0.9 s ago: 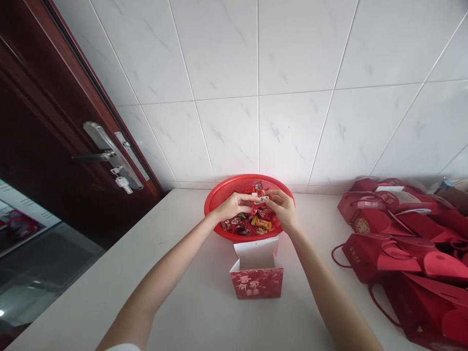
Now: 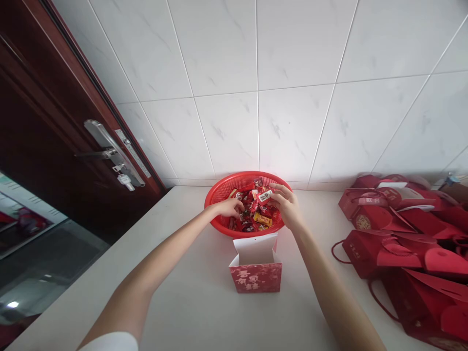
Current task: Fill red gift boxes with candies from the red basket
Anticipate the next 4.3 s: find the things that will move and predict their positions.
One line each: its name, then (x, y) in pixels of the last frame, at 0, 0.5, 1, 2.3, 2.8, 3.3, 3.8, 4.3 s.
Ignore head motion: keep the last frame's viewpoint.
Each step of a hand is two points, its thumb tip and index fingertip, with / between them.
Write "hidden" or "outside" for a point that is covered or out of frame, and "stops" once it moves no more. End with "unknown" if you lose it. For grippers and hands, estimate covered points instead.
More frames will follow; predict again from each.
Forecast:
red candy with white rectangular label: (265, 195) (266, 196) (265, 199) (281, 191) stops
dark red candy with cream patch: hidden (248, 199) (260, 192) (273, 188) stops
left hand: (240, 220)/(242, 214) (246, 197)/(247, 190) (262, 196)/(259, 187) unknown

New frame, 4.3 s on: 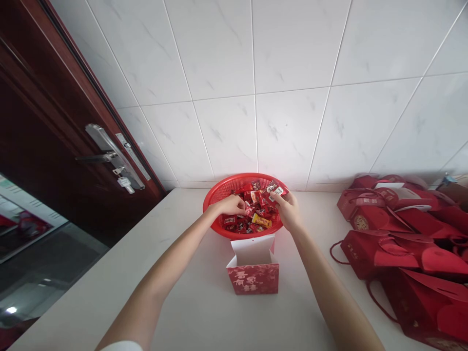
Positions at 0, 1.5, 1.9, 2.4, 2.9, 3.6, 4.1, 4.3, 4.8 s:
red candy with white rectangular label: (279, 191) (279, 192) (280, 192) (280, 193) (280, 192) (281, 191) (287, 190) (291, 190) (292, 190)
dark red candy with cream patch: (271, 188) (271, 189) (272, 189) (273, 189) (272, 189) (274, 189) (280, 186) (283, 184) (284, 185)
left hand: (247, 214)/(241, 216) (241, 234)/(247, 236) (245, 218)/(249, 210) (242, 209)/(247, 200) (242, 207)/(247, 203) (260, 223)/(260, 216) (262, 215)/(258, 217) (257, 211)/(254, 214) (259, 205)/(258, 210)
right hand: (270, 190)/(271, 186) (269, 192)/(270, 187) (270, 191)/(270, 187) (270, 192)/(271, 187) (270, 192)/(271, 187) (271, 191)/(272, 187) (276, 189)/(277, 186) (281, 188)/(282, 187) (281, 188)/(283, 188)

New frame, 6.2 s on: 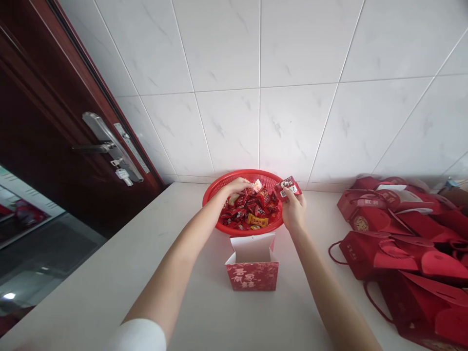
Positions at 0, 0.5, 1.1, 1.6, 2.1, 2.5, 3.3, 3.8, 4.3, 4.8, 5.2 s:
red candy packet with large black character: hidden (253, 186) (258, 185) (269, 179) (271, 183) stops
small orange-red candy: hidden hidden hidden hidden hidden hidden hidden (249, 191) (256, 196) (256, 200) (252, 191)
left hand: (259, 188)/(248, 189) (257, 184)/(254, 184) (260, 185)/(259, 183) (271, 180)/(269, 177) (271, 185)/(271, 183) (253, 199)/(254, 197) (245, 200)/(249, 197) (246, 207)/(248, 206) (253, 197)/(250, 200) (253, 201)/(254, 200) (255, 197)/(254, 184)

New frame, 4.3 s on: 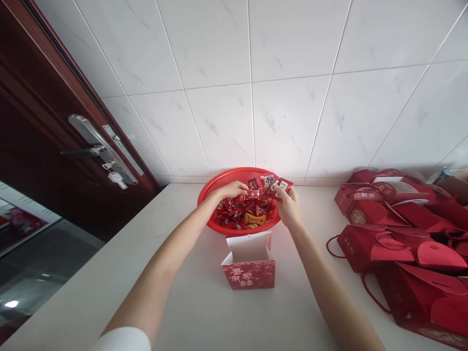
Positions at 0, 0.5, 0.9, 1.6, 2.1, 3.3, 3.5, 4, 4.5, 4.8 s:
red candy with white rectangular label: (284, 185) (285, 185) (283, 185) (286, 190) (284, 197) (272, 206) (271, 208) (270, 208) (278, 222) (273, 231)
dark red candy with cream patch: (277, 183) (277, 183) (275, 183) (275, 190) (272, 202) (258, 208) (257, 210) (254, 214) (248, 235) (248, 240)
red candy packet with large black character: (268, 181) (268, 182) (266, 183) (263, 188) (260, 199) (234, 200) (233, 199) (229, 208) (230, 213) (224, 204)
small orange-red candy: (253, 194) (253, 198) (248, 189) (238, 234) hidden hidden hidden hidden hidden hidden
left hand: (250, 195)/(247, 198) (249, 199)/(251, 199) (251, 195)/(249, 182) (238, 243)/(252, 223) (242, 235)/(247, 228) (239, 204)/(238, 186) (236, 205)/(241, 190) (245, 209)/(245, 222) (248, 218)/(244, 232) (234, 207)/(236, 214)
right hand: (274, 184)/(274, 184) (274, 184)/(274, 183) (272, 184)/(273, 182) (271, 190)/(274, 187) (268, 197)/(269, 194) (256, 205)/(254, 203) (255, 207)/(252, 204) (255, 206)/(252, 205) (255, 222)/(255, 225) (256, 230)/(254, 238)

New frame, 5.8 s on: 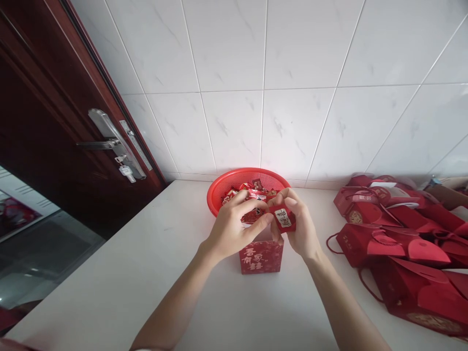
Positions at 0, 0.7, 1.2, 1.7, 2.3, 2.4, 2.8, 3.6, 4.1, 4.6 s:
red candy with white rectangular label: (283, 217) (277, 203) (272, 202) (271, 204) (271, 204) (272, 203) (270, 203) hidden hidden hidden
red candy packet with large black character: (253, 213) (253, 214) (251, 212) (257, 217) (253, 214) (253, 212) (251, 211) (245, 196) (262, 210) (266, 208)
left hand: (270, 214)/(269, 211) (265, 207)/(268, 218) (255, 199)/(253, 214) (262, 205)/(263, 216) (260, 203)/(258, 217) (259, 203)/(259, 214) (258, 201)/(257, 213) (247, 198)/(245, 177) (262, 214)/(257, 191) (265, 208)/(267, 202)
right hand: (281, 199)/(279, 207) (289, 189)/(288, 196) (287, 195)/(286, 200) (285, 195)/(284, 200) (283, 196)/(284, 200) (283, 195)/(284, 199) (284, 197)/(284, 201) (273, 214)/(271, 214) (270, 204)/(270, 204) (274, 201)/(273, 200)

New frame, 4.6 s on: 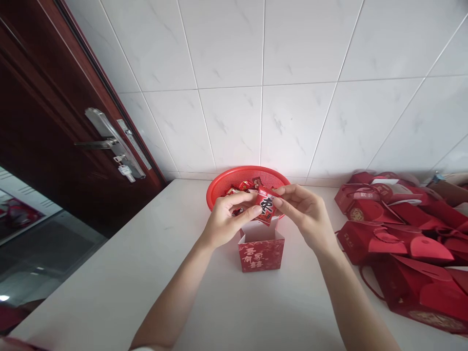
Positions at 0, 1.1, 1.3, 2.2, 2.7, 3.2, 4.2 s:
red candy packet with large black character: (265, 207) (265, 207) (261, 207) (261, 209) (267, 215) (271, 202) (265, 221)
left hand: (264, 207)/(266, 201) (261, 200)/(259, 213) (258, 197)/(264, 203) (259, 198)/(261, 207) (265, 208)/(265, 193) (265, 211)/(265, 196) (242, 234)/(256, 234)
right hand: (273, 200)/(272, 198) (259, 218)/(257, 203) (260, 220)/(257, 204) (269, 205)/(264, 197) (271, 203)/(270, 205) (283, 191)/(282, 196) (273, 212)/(270, 216)

